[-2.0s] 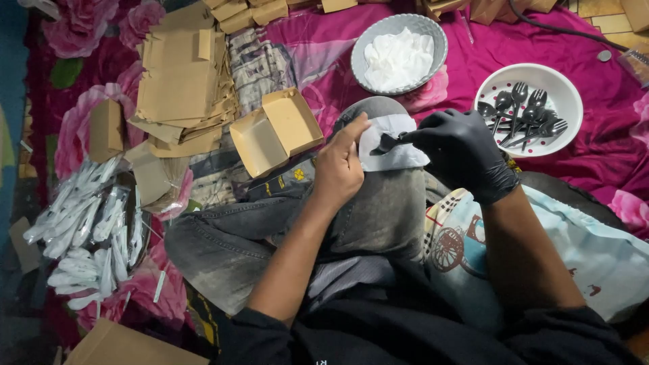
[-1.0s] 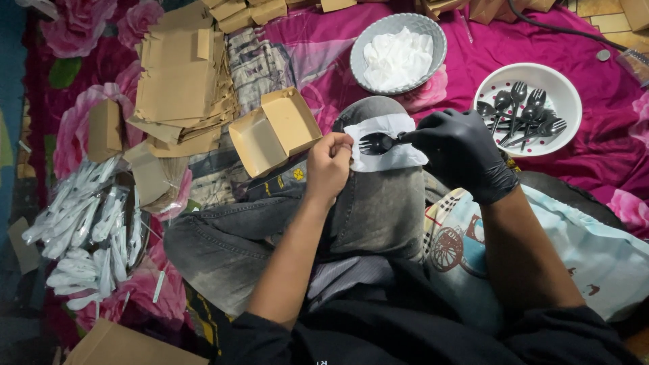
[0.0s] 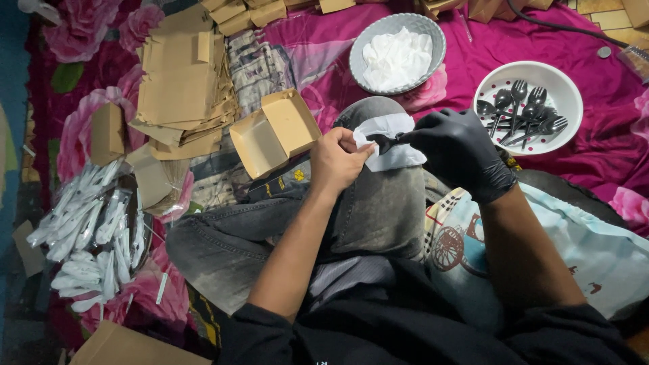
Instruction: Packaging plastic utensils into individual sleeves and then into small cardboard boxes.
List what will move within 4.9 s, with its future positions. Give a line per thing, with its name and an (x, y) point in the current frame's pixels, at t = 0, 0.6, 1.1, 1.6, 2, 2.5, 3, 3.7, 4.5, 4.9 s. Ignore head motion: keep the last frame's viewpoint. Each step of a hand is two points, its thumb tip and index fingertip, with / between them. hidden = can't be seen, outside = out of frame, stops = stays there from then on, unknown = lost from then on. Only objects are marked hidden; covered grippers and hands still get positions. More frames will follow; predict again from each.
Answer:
black plastic spork: (396, 140) (397, 142) (387, 143) (386, 142) (382, 141) stops
left hand: (373, 149)/(358, 146) (363, 150)/(351, 146) (355, 147)/(343, 147) (351, 147)/(340, 145) (349, 147)/(340, 143) (346, 148)/(337, 144) (350, 146)/(339, 138) (351, 148)/(325, 149) (351, 148)/(316, 147) (354, 148)/(332, 158)
right hand: (416, 150)/(410, 146) (437, 109)/(434, 93) (421, 117)/(417, 122) (421, 126)/(420, 121) (427, 126)/(429, 124) (424, 128)/(424, 122) (427, 136)/(426, 128) (423, 141)/(421, 127) stops

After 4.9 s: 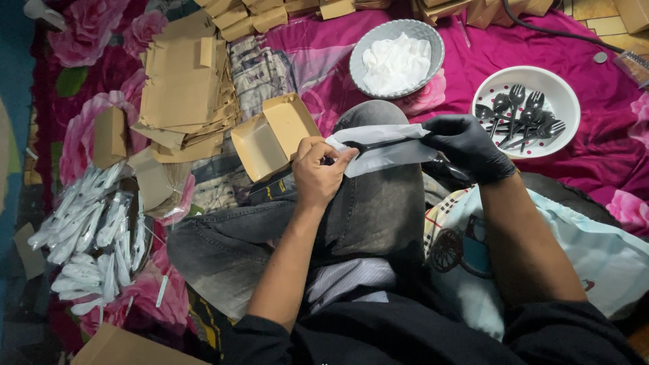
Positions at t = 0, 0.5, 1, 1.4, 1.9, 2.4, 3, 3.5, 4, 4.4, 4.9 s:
left hand: (354, 148)/(333, 159) (336, 152)/(343, 144) (346, 155)/(335, 151) (351, 153)/(343, 142) (348, 153)/(325, 151) (332, 153)/(340, 145) (338, 148)/(333, 141) (342, 156)/(348, 140) (334, 155)/(352, 148) (350, 147)/(348, 159) (354, 150)/(334, 158)
right hand: (421, 144)/(419, 129) (422, 144)/(419, 129) (421, 143)/(419, 128) (422, 144)/(419, 130) (417, 149)/(415, 135) (424, 145)/(418, 133) (420, 150)/(415, 139) (424, 151)/(418, 136) (428, 152)/(416, 141) (431, 152)/(417, 144) (422, 147)/(412, 144)

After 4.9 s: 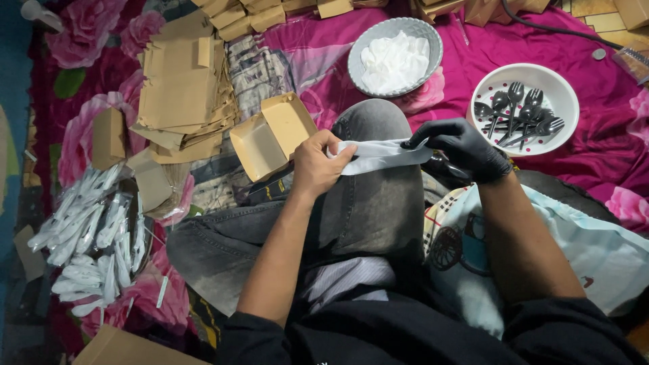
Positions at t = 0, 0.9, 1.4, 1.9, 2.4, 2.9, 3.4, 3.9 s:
black plastic spork: (379, 153) (375, 155) (367, 149) (368, 148) (371, 144) (373, 142) hidden hidden
white paper napkin: (381, 156) (379, 156) (370, 150) (369, 148) (371, 144) stops
left hand: (351, 149)/(332, 157) (327, 169)/(341, 150) (334, 160)/(336, 145) (338, 157)/(333, 144) (336, 149)/(332, 141) (335, 148)/(330, 142) (333, 147)/(335, 128) (344, 155)/(341, 141)
right hand: (420, 145)/(409, 142) (424, 159)/(412, 142) (406, 158)/(392, 137) (393, 157)/(392, 137) (392, 146)/(392, 137) (390, 137)/(399, 132) (394, 139)/(408, 127) (393, 129)/(402, 107)

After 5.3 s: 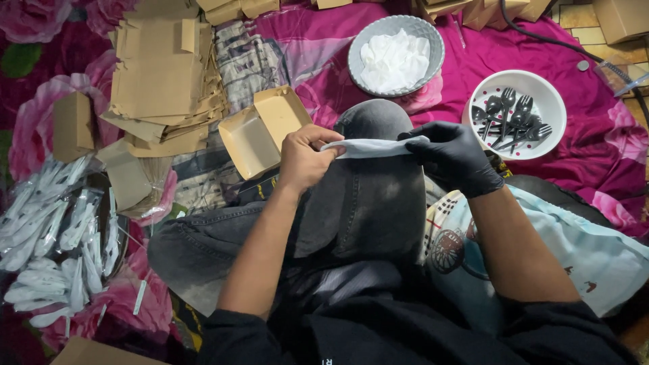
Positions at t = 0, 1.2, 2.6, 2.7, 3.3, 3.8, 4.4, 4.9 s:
white paper napkin: (373, 148) (367, 146) (288, 145) (266, 146) (201, 157) (211, 157) (214, 158) (219, 156)
left hand: (342, 150)/(342, 137) (341, 151)/(333, 138) (265, 149)/(258, 140) (247, 154)/(236, 143) (189, 170)/(177, 166) (196, 172)/(186, 161) (198, 169)/(193, 162) (207, 169)/(195, 160)
right hand: (401, 146)/(406, 133) (411, 130)/(424, 126) (321, 118)/(322, 119) (283, 125)/(286, 126) (224, 131)/(224, 132) (233, 136)/(237, 136) (227, 142)/(231, 146) (230, 141)/(232, 138)

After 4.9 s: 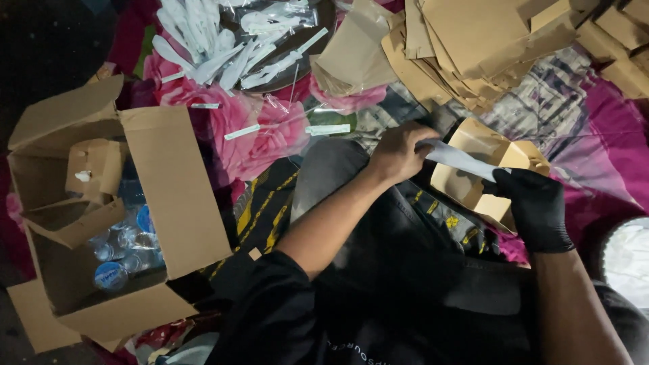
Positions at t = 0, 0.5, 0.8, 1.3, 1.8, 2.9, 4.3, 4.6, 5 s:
white paper napkin: (461, 161) (482, 145) (498, 137) (545, 134) (643, 137) (599, 141) (563, 148) (556, 148) (552, 151)
clear plastic sleeve: hidden hidden hidden (296, 100) (475, 79) (516, 99) (491, 111) (496, 115) (497, 122)
left hand: (432, 149)/(437, 134) (334, 82)/(336, 65) (323, 111)/(316, 108) (287, 82)/(288, 89) (472, 75)/(473, 54) (495, 108)/(488, 113) (470, 125)/(478, 111) (475, 134)/(486, 120) (481, 134)/(490, 124)
right hand: (495, 174)/(495, 170) (517, 169)/(517, 168) (533, 159)/(536, 162) (584, 162)/(585, 162) outside outside/(638, 182) (609, 175)/(611, 175) (610, 172)/(615, 173) (602, 175)/(607, 174)

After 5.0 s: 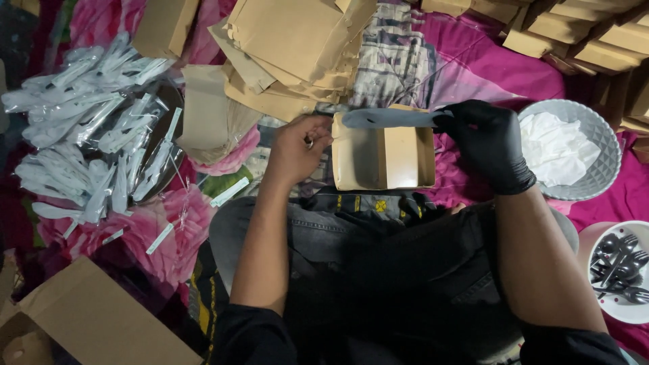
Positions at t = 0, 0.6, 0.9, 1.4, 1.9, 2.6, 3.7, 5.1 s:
white paper napkin: (391, 119) (384, 132) (385, 136) (379, 145) (382, 155) (366, 162) (372, 155) (368, 124)
clear plastic sleeve: (333, 122) (348, 141) (352, 142) (367, 145) (371, 160) (364, 165) (368, 158) (368, 124)
left hand: (328, 139)/(329, 126) (340, 146)/(344, 128) (345, 149)/(351, 131) (359, 154)/(362, 136) (370, 165)/(375, 147) (368, 159)/(370, 142) (348, 171)/(360, 141) (326, 122)/(325, 118)
right hand: (438, 117)/(442, 115) (426, 126)/(431, 122) (424, 131)/(432, 125) (415, 134)/(418, 131) (399, 146)/(403, 139) (395, 137)/(395, 131) (410, 127)/(409, 127) (414, 118)/(421, 113)

